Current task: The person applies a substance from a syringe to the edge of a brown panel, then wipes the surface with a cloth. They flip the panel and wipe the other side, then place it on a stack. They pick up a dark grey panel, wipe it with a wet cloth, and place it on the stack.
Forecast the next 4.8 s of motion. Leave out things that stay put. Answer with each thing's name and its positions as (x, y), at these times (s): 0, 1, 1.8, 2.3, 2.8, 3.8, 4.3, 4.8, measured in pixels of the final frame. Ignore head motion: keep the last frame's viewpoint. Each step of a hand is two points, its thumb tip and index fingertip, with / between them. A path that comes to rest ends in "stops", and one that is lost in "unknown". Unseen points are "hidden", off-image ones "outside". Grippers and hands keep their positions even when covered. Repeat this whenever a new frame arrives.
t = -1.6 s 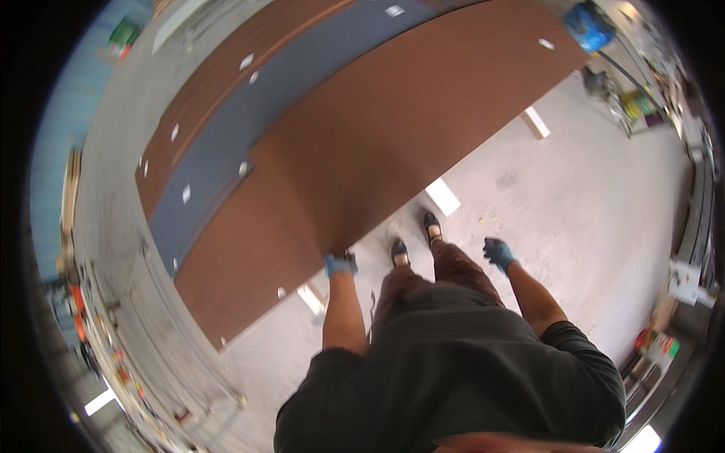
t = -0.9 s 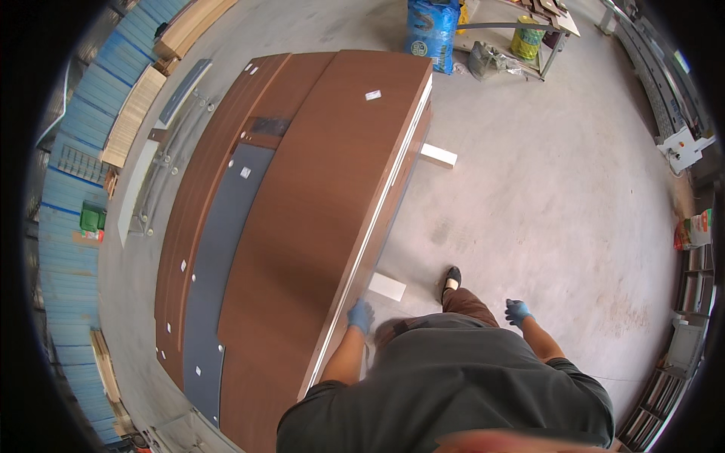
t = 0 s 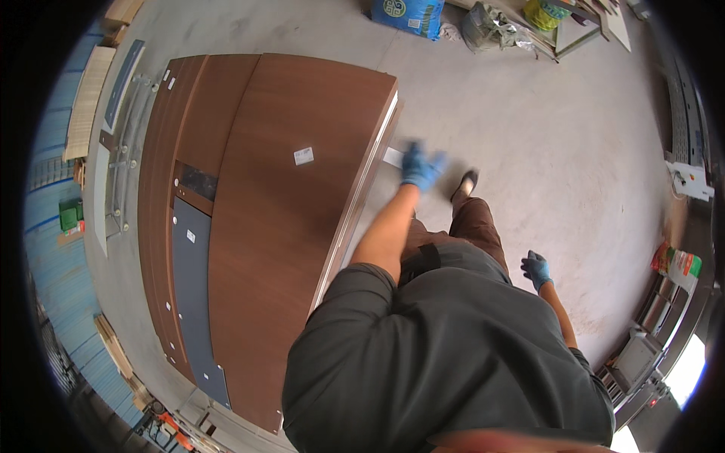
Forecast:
left hand: (444, 157)/(424, 146) (356, 64)/(329, 82) (306, 26)/(314, 41) outside/(286, 7) outside (193, 7)/(200, 11) (182, 22)/(190, 23) (150, 48)/(155, 47)
right hand: (527, 250)/(523, 253) (484, 36)/(486, 43) outside outside outside outside outside (160, 13)/(164, 13)

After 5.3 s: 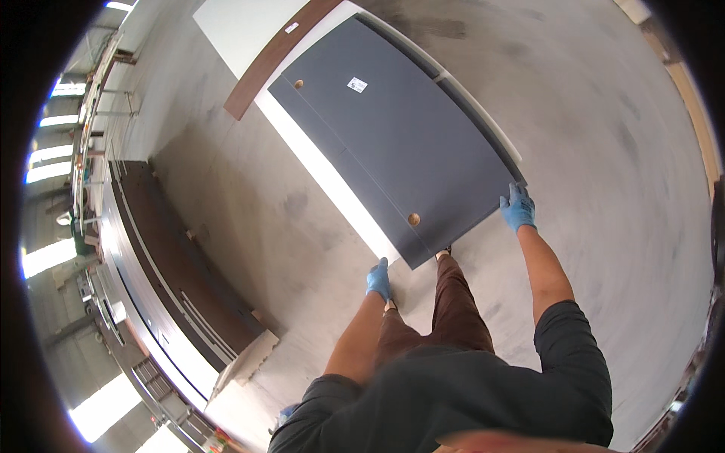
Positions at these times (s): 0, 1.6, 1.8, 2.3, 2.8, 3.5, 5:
dark grey panel with two round holes: (399, 134) (384, 141) (380, 171) (383, 188) (384, 206) (267, 348) outside
left hand: (384, 258)/(384, 266) (372, 259)/(385, 273) (354, 292)/(369, 303) (344, 306)/(356, 313) (340, 329)/(357, 338) outside outside
right hand: (502, 199)/(512, 185) (441, 105)/(452, 119) (444, 138)/(453, 148) (428, 123)/(426, 133) (417, 118)/(415, 129) (231, 377)/(230, 350) outside

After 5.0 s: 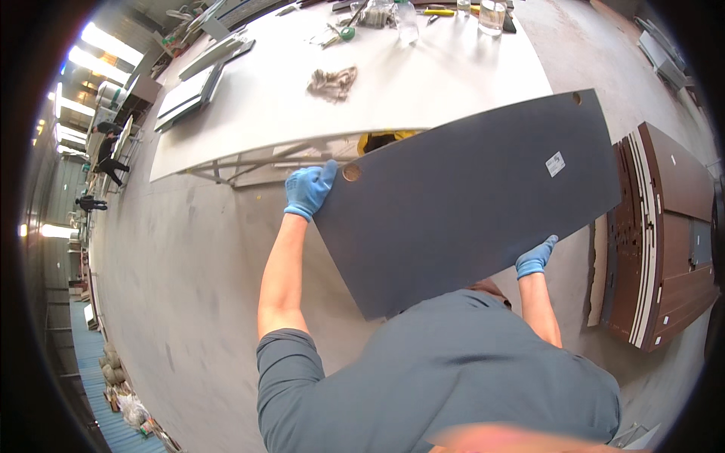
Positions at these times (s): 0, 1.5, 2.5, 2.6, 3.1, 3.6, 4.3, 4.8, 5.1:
dark grey panel with two round holes: (467, 202) (480, 212) (477, 210) (480, 209) (482, 215) (480, 190) (445, 161) stops
beige cloth: (332, 83) (388, 77) (356, 80) (383, 78) (222, 172) (276, 104) (331, 84) (337, 63) (346, 60)
left hand: (334, 165)/(322, 185) (414, 68)/(404, 55) (364, 79)/(369, 63) (395, 76)/(402, 63) (229, 165)/(223, 169) (282, 103)/(279, 92) (341, 86)/(347, 72) (345, 62)/(341, 49) (363, 45)/(354, 36)
right hand: (554, 234)/(539, 220) (518, 211)/(506, 208) (517, 205)/(506, 204) (516, 202)/(504, 200) (518, 208)/(507, 209) (515, 199)/(507, 208) (463, 150)/(464, 170) (399, 26)/(426, 9) (404, 20)/(428, 10)

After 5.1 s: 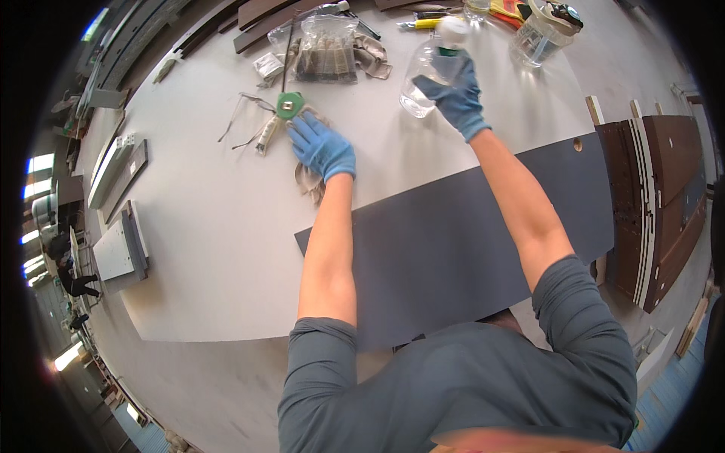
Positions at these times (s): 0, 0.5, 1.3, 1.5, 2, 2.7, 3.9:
beige cloth: (312, 164) (404, 122) (599, 99) (607, 102) (624, 127) (510, 137) (484, 219)
clear plastic bottle with white cap: (434, 70) (569, 173) (632, 214) (636, 214) (642, 209) (591, 119) (527, 79)
left hand: (328, 125)/(305, 112) (423, 101)/(405, 81) (593, 100)/(592, 84) (604, 98)/(604, 81) (615, 113)/(616, 98) (485, 134)/(458, 108) (442, 261)/(430, 239)
right hand: (412, 82)/(448, 48) (551, 183)/(579, 156) (634, 219)/(636, 203) (633, 220)/(642, 203) (633, 214)/(652, 202) (587, 134)/(592, 102) (461, 235)/(479, 197)

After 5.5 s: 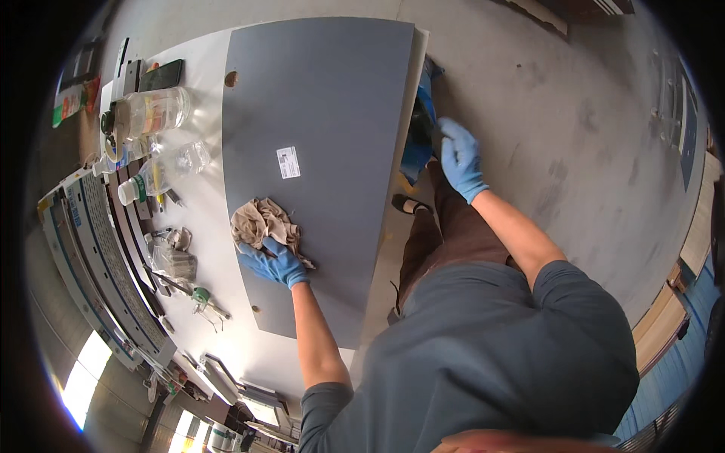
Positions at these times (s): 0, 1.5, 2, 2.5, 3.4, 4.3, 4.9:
small white round cup insert: hidden hidden (454, 131) (258, 109) (249, 67) (248, 71) (254, 67)
small white round cup insert: hidden hidden (466, 141) (272, 120) (219, 96) stops
left hand: (265, 237)/(241, 241) (282, 229)/(249, 240) (279, 220)/(248, 232) (281, 225)/(251, 234) (284, 232)/(255, 241) unknown
right hand: (441, 140)/(438, 127) (420, 125)/(425, 115) (449, 109)/(445, 124) (256, 107)/(260, 106) (253, 68)/(234, 52) (250, 69)/(247, 60) (256, 68)/(248, 50)

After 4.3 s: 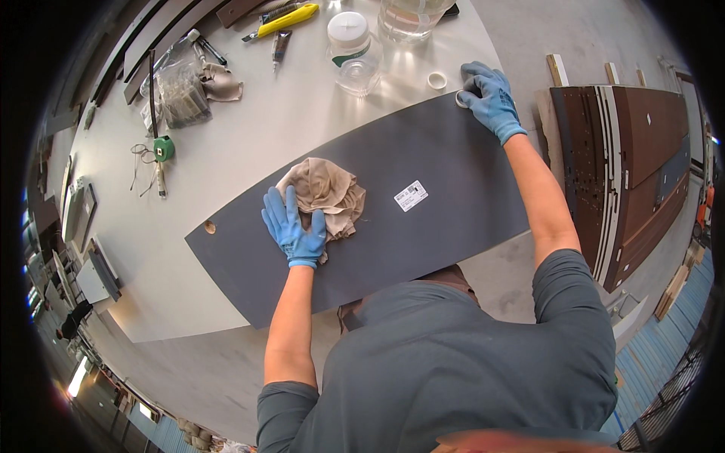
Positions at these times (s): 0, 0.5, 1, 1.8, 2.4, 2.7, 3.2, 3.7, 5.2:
dark grey panel with two round holes: (366, 213) (366, 213) (366, 213) (366, 213) (366, 213) (366, 213) (366, 213) (366, 213) (346, 190)
beige cloth: (325, 197) (325, 197) (325, 197) (325, 197) (325, 197) (325, 197) (325, 197) (325, 197) (283, 273)
small white round cup insert: (436, 80) (436, 80) (436, 80) (436, 80) (367, 133) (225, 212) (224, 208) (232, 199) (216, 214)
right hand: (463, 96)/(469, 87) (463, 100)/(473, 79) (465, 98)/(473, 78) (466, 97)/(473, 78) (370, 122)/(373, 119) (227, 205)/(228, 200) (223, 203)/(221, 188) (236, 199)/(236, 182) (296, 278)/(279, 262)

